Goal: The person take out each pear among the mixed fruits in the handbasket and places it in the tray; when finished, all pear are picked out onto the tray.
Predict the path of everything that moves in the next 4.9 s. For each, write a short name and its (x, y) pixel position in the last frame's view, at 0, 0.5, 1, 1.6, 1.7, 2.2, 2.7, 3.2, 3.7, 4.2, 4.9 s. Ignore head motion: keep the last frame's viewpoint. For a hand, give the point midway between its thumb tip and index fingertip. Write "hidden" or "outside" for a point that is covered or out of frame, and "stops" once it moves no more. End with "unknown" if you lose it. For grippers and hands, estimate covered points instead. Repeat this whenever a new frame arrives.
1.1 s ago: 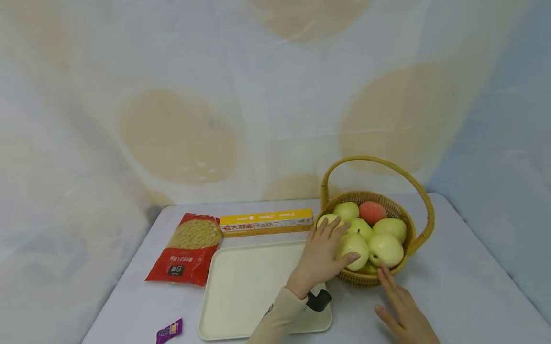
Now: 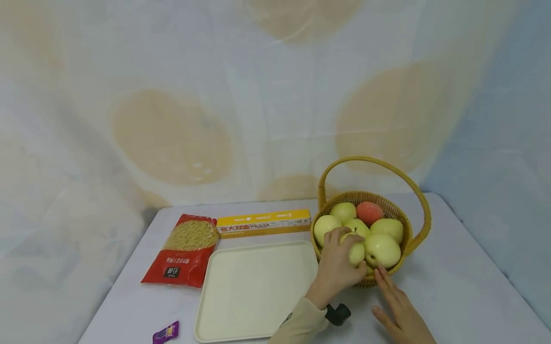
pale green pear: (350, 249) (318, 243) (294, 246) (299, 249) stops
pale green pear: (327, 230) (327, 230) (327, 230) (327, 230) (327, 230) (327, 232) (328, 233) (329, 230) (331, 232) (298, 226) (270, 241)
left hand: (364, 252) (331, 246) (300, 240) (308, 238) (308, 236) (330, 228) (342, 229) (340, 228) (341, 229) (305, 224) (275, 236)

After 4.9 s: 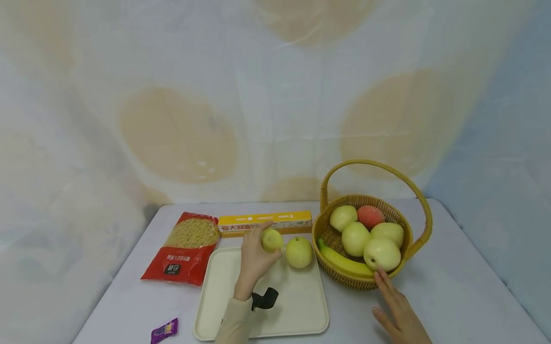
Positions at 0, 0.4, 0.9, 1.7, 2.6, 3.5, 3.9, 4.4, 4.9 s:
pale green pear: (356, 239) (356, 239) (356, 239) (356, 239) (356, 239) (356, 238) (356, 238) (353, 232) (329, 223)
left hand: (277, 236) (278, 242) (278, 239) (316, 224) (363, 217) (363, 235) (362, 235) (358, 230) (334, 219)

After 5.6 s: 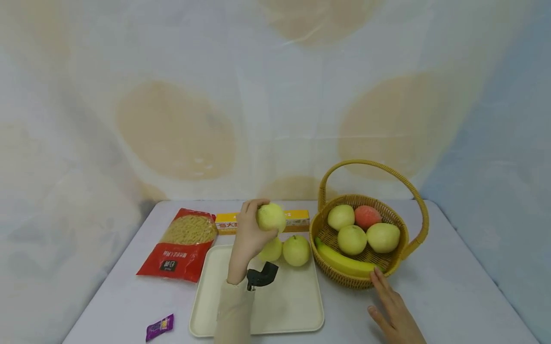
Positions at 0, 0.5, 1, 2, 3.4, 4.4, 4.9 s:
pale green pear: (271, 219) (240, 237) (241, 245) stops
left hand: (274, 216) (243, 235) (245, 242) (241, 230) (356, 215) (366, 240) (359, 227)

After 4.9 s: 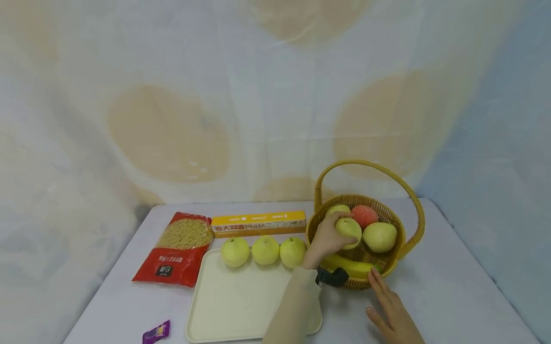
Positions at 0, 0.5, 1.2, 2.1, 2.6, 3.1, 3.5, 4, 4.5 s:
pale green pear: (347, 233) (329, 229) (297, 234) (213, 244) (210, 253) stops
left hand: (356, 227) (338, 221) (304, 227) (218, 235) (213, 242) (214, 243) (212, 242) (213, 230) (284, 212)

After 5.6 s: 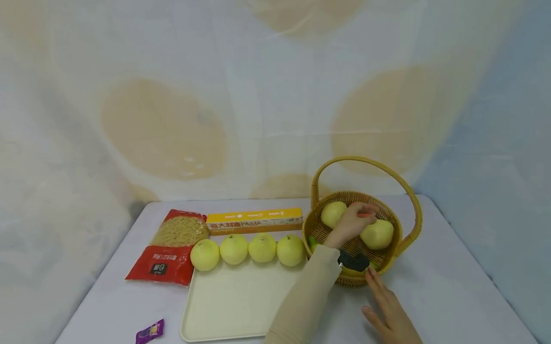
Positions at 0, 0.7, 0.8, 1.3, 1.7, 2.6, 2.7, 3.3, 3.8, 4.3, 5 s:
pale green pear: (377, 234) (376, 245) (376, 247) (362, 235) (313, 248) (304, 277) (301, 279) (295, 279) (303, 298) stops
left hand: (378, 214) (384, 240) (383, 242) (368, 227) (321, 242) (310, 277) (308, 279) (294, 281) (292, 260) (297, 255) (331, 217)

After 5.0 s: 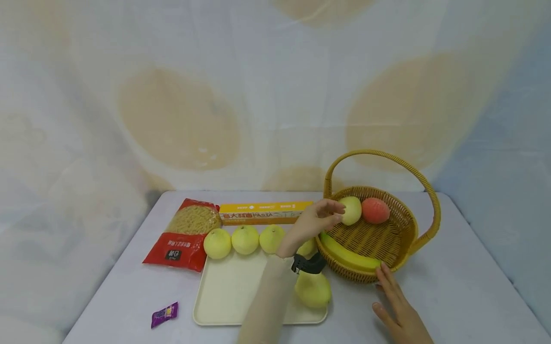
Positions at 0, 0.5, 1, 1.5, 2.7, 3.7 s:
pale green pear: (348, 210) (348, 210) (351, 210) (354, 215) (353, 215) (289, 232)
left hand: (344, 213) (361, 197) (363, 201) (360, 208) (360, 211) (292, 230)

